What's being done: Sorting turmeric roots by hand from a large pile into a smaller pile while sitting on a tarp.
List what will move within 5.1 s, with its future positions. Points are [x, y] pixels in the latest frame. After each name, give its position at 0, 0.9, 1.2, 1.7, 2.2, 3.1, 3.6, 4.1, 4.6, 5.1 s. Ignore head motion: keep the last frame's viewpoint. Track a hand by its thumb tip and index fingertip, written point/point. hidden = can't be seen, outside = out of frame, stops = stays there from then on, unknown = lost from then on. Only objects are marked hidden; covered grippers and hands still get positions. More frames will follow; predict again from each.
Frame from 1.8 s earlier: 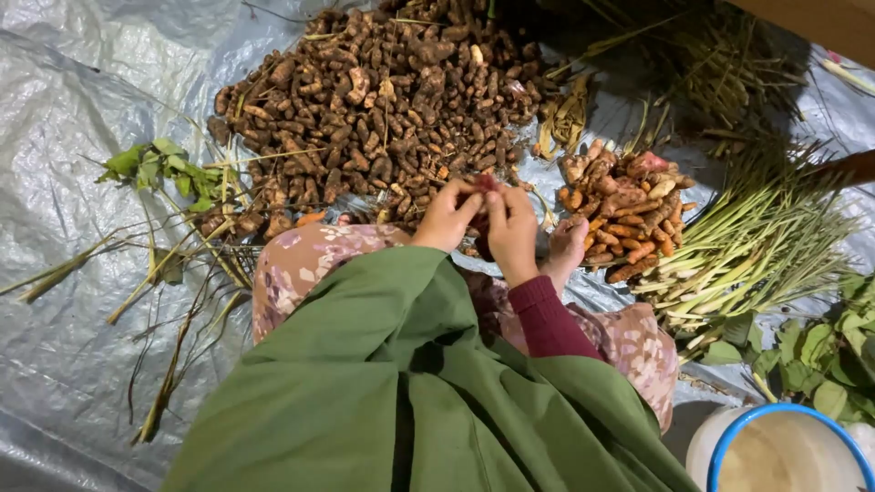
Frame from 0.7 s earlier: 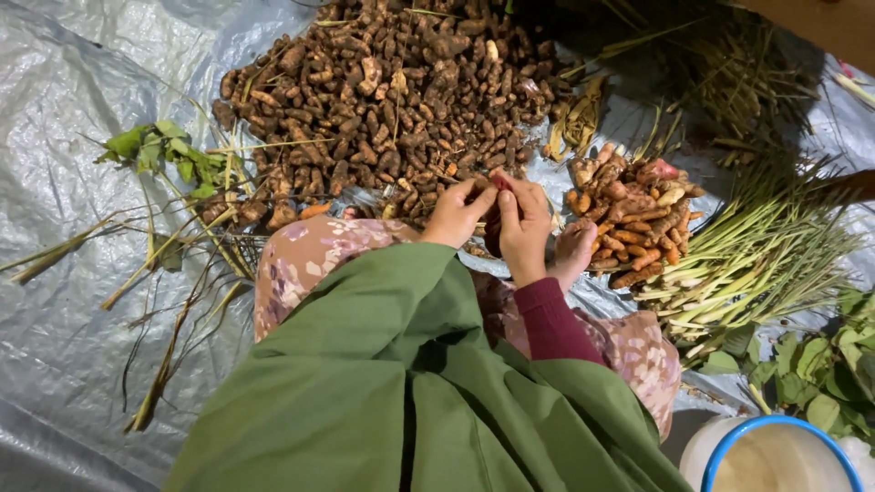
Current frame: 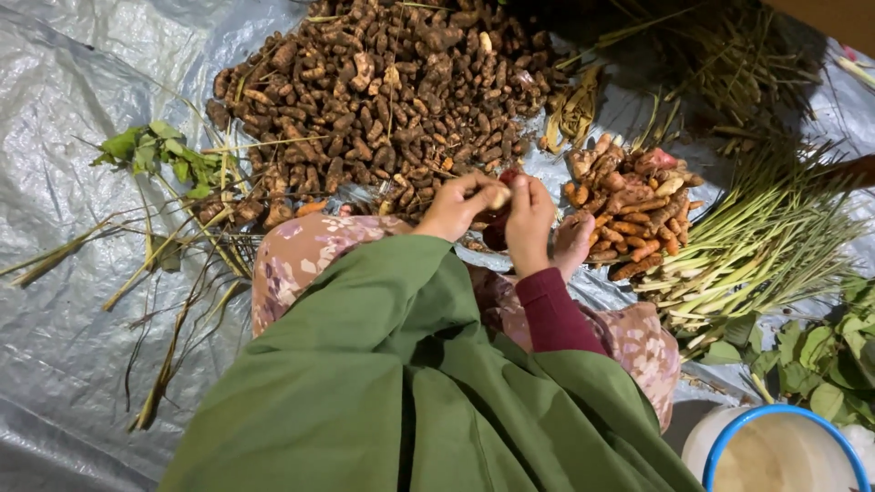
dark red cloth: [498, 224] [497, 225] [485, 222] [480, 221] [495, 217] [590, 207] [683, 208] [661, 205] [627, 196] [571, 198]
pale yellowish root: [498, 197] [500, 196] [483, 189] [483, 189] [484, 190] [597, 174] [667, 196] stops
knobby pinkish-brown root: [362, 70] [362, 70] [362, 70] [362, 70] [362, 70] [362, 70] [362, 70] [371, 83] [424, 108] [484, 194]
left hand: [500, 191]/[504, 189] [497, 190]/[498, 179] [491, 190]/[488, 177] [485, 177]/[478, 180] [480, 173]/[475, 179] [456, 170]/[451, 169] [367, 116]/[363, 83] [370, 117]/[368, 89] [435, 140]/[428, 133] [473, 196]/[472, 200]
right hand: [523, 178]/[508, 179] [526, 183]/[519, 192] [500, 191]/[499, 176] [489, 193]/[489, 166] [523, 179]/[510, 172] [604, 167]/[610, 167] [706, 191]/[705, 190] [712, 183]/[690, 187] [665, 171]/[659, 173] [592, 169]/[587, 164]

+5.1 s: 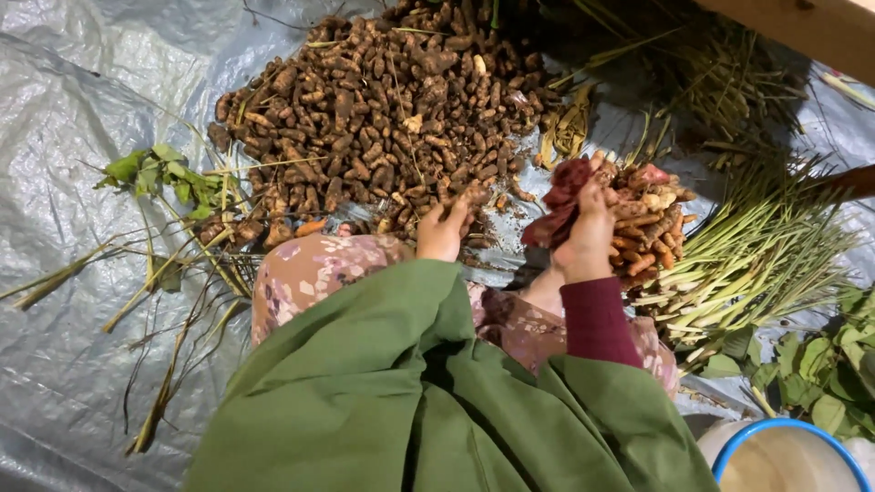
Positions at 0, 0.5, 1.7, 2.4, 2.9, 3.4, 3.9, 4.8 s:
dark red cloth: [561, 202] [511, 244] [498, 248] [489, 243] [527, 233] [512, 246] [498, 253] [504, 254]
knobby pinkish-brown root: [472, 198] [504, 223] [481, 201] [482, 214] [498, 213] [502, 215] [493, 224] [489, 229]
left hand: [465, 202]/[464, 206] [500, 234]/[497, 216] [470, 203]/[469, 186] [487, 213]/[498, 216] [504, 232]/[499, 195] [494, 225]/[497, 205] [486, 223]/[492, 220] [487, 203]/[499, 235]
right hand: [580, 174]/[576, 169] [529, 198]/[513, 207] [501, 206]/[497, 188] [495, 213]/[490, 194] [554, 193]/[545, 183] [529, 193]/[519, 197] [518, 196]/[507, 211] [517, 198]/[510, 206]

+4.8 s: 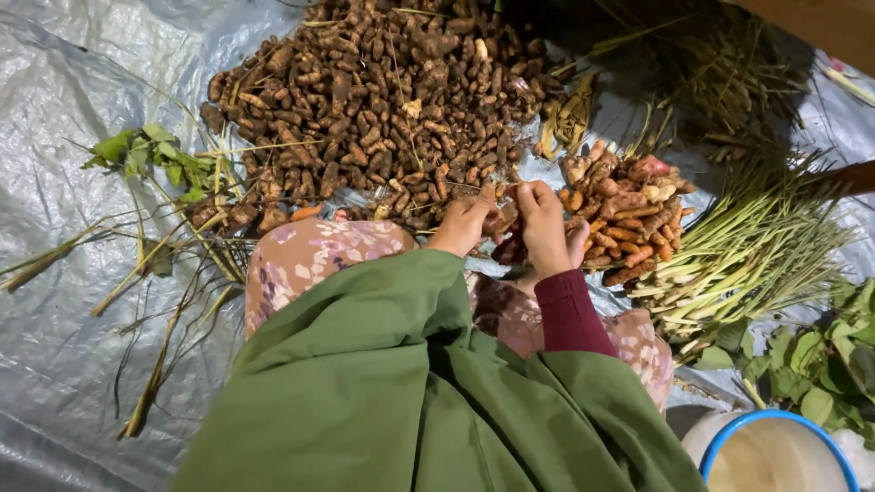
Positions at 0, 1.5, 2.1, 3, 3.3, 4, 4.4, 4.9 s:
dark red cloth: [511, 243] [523, 254] [553, 232] [606, 193] [573, 201] [499, 226] [498, 217] [514, 228]
knobby pinkish-brown root: [499, 217] [498, 213] [665, 190] stops
small brown turmeric root: hidden hidden hidden [421, 131] [469, 158] [485, 206] [485, 209] [498, 204]
left hand: [497, 191]/[507, 224] [474, 168]/[477, 163] [450, 162]/[444, 161] [429, 144]/[412, 142] [485, 175]/[471, 175] [501, 216]/[488, 206] [492, 213]/[492, 206] [497, 210]/[495, 199]
right hand: [527, 186]/[519, 195] [499, 223]/[500, 204] [644, 188]/[665, 188] [627, 177]/[635, 161] [582, 188]/[597, 169] [497, 212]/[499, 184] [494, 215]/[497, 187] [534, 190]/[517, 198]

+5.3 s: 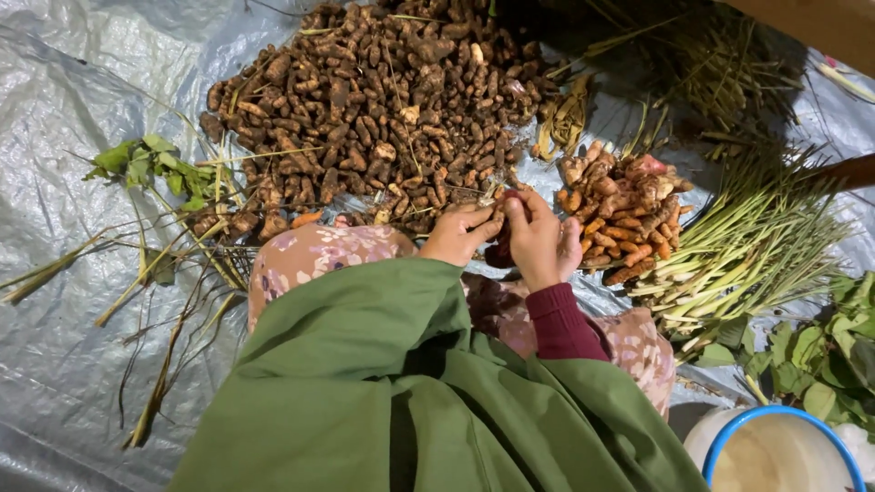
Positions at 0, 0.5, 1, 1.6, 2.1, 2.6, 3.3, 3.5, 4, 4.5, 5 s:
dark red cloth: [500, 238] [500, 242] [496, 245] [496, 236] [499, 236] [512, 228] [521, 225] [496, 235] [513, 226] [492, 236] [503, 235]
left hand: [500, 226]/[493, 211] [498, 226]/[494, 218] [502, 224]/[496, 203] [493, 216]/[491, 195] [498, 216]/[496, 204] [492, 214]/[492, 201] [486, 205]/[482, 195] [483, 203]/[487, 193] [494, 216]/[502, 199] [482, 200]/[489, 190] [494, 212]/[500, 199]
right hand: [511, 202]/[505, 197] [495, 205]/[497, 196] [503, 210]/[495, 194] [493, 209]/[493, 187] [508, 199]/[498, 184] [544, 188]/[524, 180] [555, 189]/[534, 180] [509, 199]/[497, 178] [528, 177]/[519, 175] [492, 207]/[493, 178] [527, 186]/[512, 184]

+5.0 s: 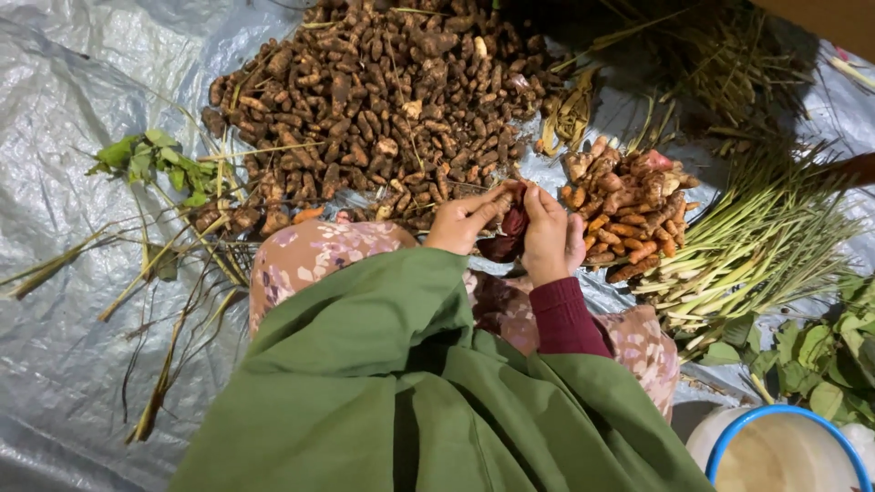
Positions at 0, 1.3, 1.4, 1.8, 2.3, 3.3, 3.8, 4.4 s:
dark red cloth: [507, 232] [509, 233] [510, 230] [511, 230] [483, 242] [513, 223] [496, 225] [493, 228]
small brown turmeric root: [502, 204] [507, 203] [501, 197] [495, 193] [486, 197] [501, 201] [489, 199] [490, 190]
left hand: [499, 209]/[505, 196] [502, 211]/[506, 193] [494, 201]/[499, 181] [489, 200]/[490, 181] [491, 209]/[496, 188] [503, 210]/[507, 178] [489, 204]/[490, 190] [487, 199]/[488, 188]
right hand: [533, 183]/[517, 181] [530, 185]/[511, 183] [525, 186]/[510, 173] [532, 193]/[523, 169] [504, 195]/[491, 182] [535, 183]/[524, 179] [494, 203]/[489, 180] [513, 189]/[489, 178]

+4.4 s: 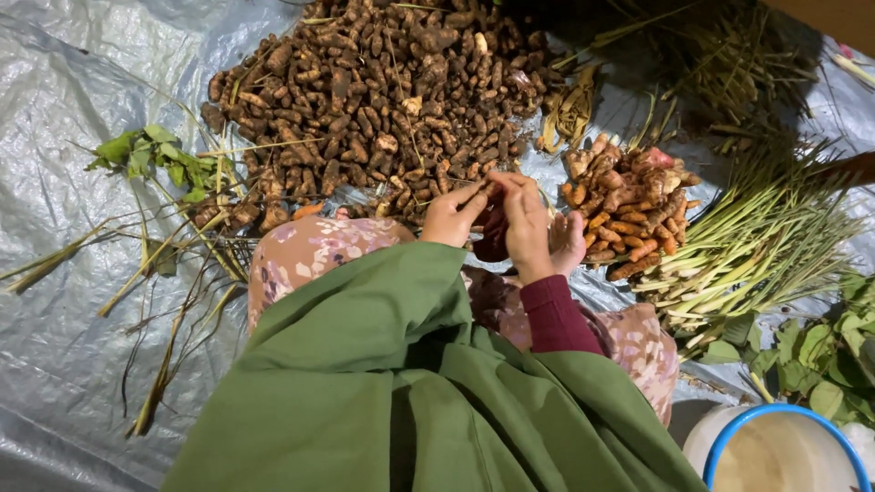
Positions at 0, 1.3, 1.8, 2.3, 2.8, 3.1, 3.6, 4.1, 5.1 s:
dark red cloth: [492, 228] [497, 230] [493, 231] [497, 234] [490, 230] [502, 230] [502, 218] [502, 238] [533, 205]
small brown turmeric root: [489, 190] [493, 200] [491, 196] [495, 199] [488, 196] [498, 206] [491, 192] [501, 204] [480, 183]
left hand: [486, 199]/[487, 188] [496, 212]/[493, 200] [487, 203]/[491, 172] [507, 216]/[498, 187] [493, 204]/[493, 187] [499, 221]/[498, 200] [493, 206]/[491, 181] [506, 207]/[499, 188] [482, 191]/[474, 176]
right hand: [512, 189]/[488, 178] [505, 195]/[503, 202] [503, 194]/[500, 174] [506, 196]/[500, 177] [500, 199]/[496, 174] [515, 189]/[508, 194] [527, 187]/[509, 180] [534, 188]/[508, 190] [568, 177]/[562, 165]

